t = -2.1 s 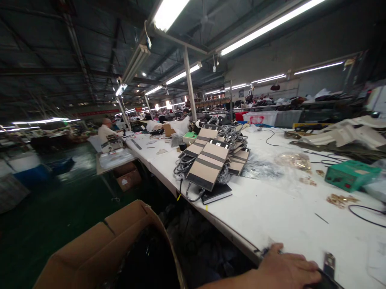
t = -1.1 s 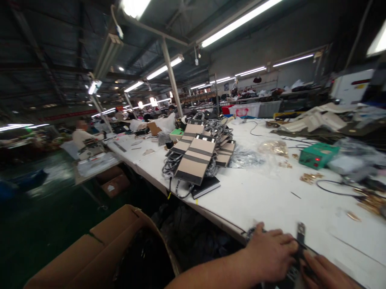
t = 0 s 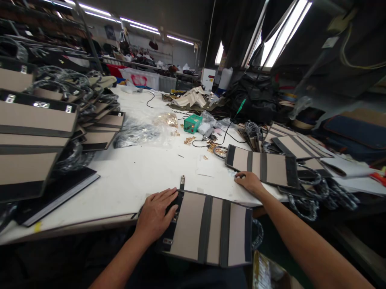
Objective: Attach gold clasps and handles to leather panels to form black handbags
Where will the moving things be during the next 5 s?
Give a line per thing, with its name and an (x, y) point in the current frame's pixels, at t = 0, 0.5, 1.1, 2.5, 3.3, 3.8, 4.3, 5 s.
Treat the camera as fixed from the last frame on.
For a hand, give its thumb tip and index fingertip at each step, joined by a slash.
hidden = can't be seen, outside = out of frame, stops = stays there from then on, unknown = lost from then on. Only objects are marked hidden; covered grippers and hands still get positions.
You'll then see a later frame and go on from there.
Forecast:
black and beige handbag panel with gold clasp straps: (206, 230) (206, 231) (202, 240) (206, 238) (207, 234) (204, 231) stops
small hand tool with dark handle: (239, 176) (245, 175) (189, 193) (189, 198) (202, 183) (190, 188) (185, 184) (185, 185)
left hand: (176, 205)/(180, 194) (174, 207)/(180, 195) (175, 209)/(179, 195) (174, 198)/(173, 189) (181, 194)/(174, 199) stops
right hand: (237, 180)/(237, 177) (237, 178)/(238, 177) (182, 197)/(182, 196) (184, 201)/(183, 200) (189, 182)/(191, 188) (197, 168)/(199, 182) (180, 169)/(184, 185) (179, 173)/(184, 187)

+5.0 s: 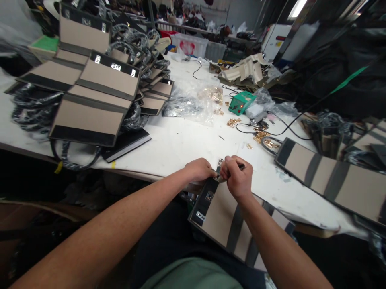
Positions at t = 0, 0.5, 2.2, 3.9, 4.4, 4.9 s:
black and beige handbag panel with gold clasp straps: (236, 222) (235, 222) (236, 218) (206, 206) (277, 243) (271, 261)
small hand tool with dark handle: (230, 171) (223, 166) hidden hidden hidden hidden
left hand: (215, 176)/(209, 179) (216, 174)/(209, 177) (236, 196)/(231, 194) unknown
right hand: (227, 156)/(229, 172) (213, 155)/(218, 170) unknown

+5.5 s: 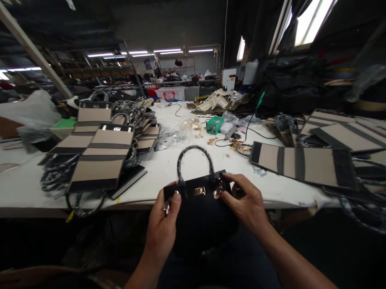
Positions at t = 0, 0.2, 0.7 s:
black and beige handbag panel with gold clasp straps: (201, 215) (203, 215) (212, 219)
left hand: (179, 194)/(178, 184) (174, 192)/(178, 184) (188, 190)/(190, 185)
right hand: (221, 189)/(224, 175) (227, 182)/(226, 177) (235, 188)/(232, 187)

